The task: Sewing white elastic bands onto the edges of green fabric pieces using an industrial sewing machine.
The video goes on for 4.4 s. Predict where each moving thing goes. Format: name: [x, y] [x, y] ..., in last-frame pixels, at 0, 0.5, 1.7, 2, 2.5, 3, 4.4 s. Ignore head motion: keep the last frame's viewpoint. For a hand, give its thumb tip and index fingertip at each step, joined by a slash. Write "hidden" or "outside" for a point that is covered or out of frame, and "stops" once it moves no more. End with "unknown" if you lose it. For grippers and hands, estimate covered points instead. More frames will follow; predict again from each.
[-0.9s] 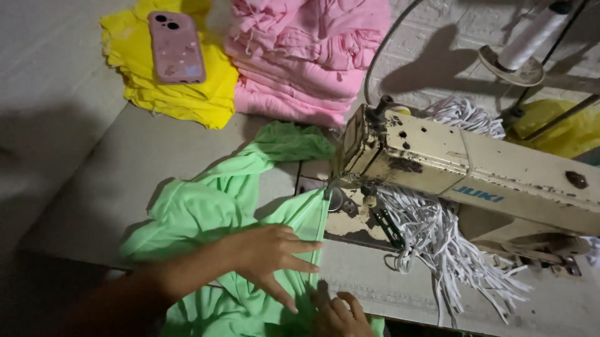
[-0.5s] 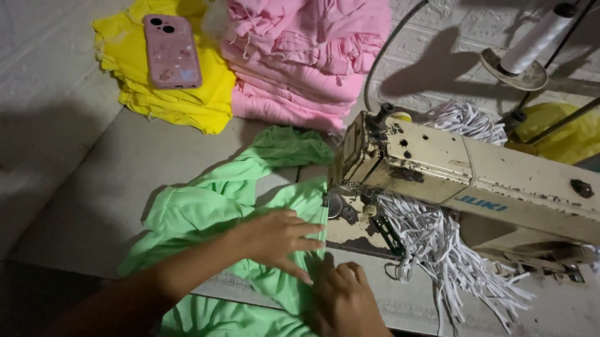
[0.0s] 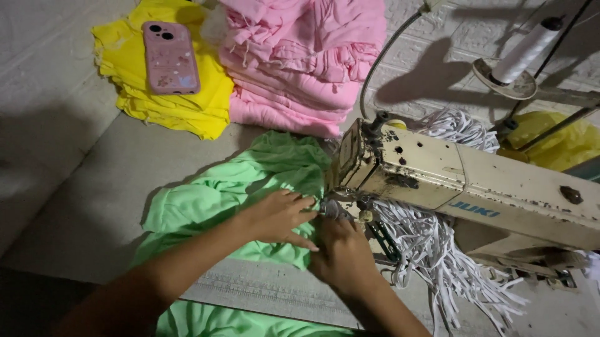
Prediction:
light green fabric piece: [239, 195] [242, 217] [250, 246] [251, 242] [242, 233] [244, 215] [217, 221]
left hand: [313, 250]/[315, 212] [317, 293]/[292, 281] outside outside [309, 330]/[318, 288] [299, 297]/[318, 258] [305, 248]/[288, 271]
right hand: [316, 249]/[315, 243] [308, 331]/[302, 300] outside/[308, 324] outside outside/[314, 331] [313, 322]/[316, 290] [335, 278]/[336, 255]

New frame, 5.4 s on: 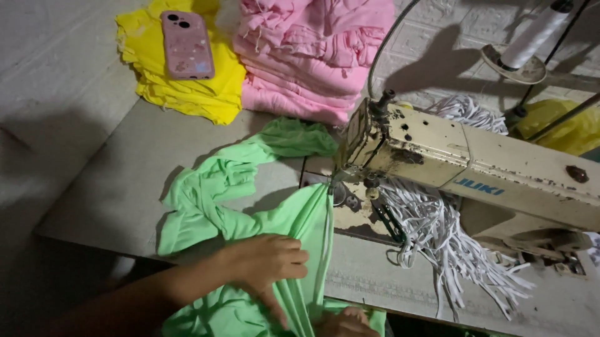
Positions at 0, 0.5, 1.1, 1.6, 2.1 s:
light green fabric piece: [258, 220] [254, 217] [253, 185] [249, 165] [248, 188]
left hand: [282, 326]/[296, 276] [275, 325]/[323, 280] [295, 270]/[325, 232] [303, 244]/[320, 205] [316, 272]/[340, 233]

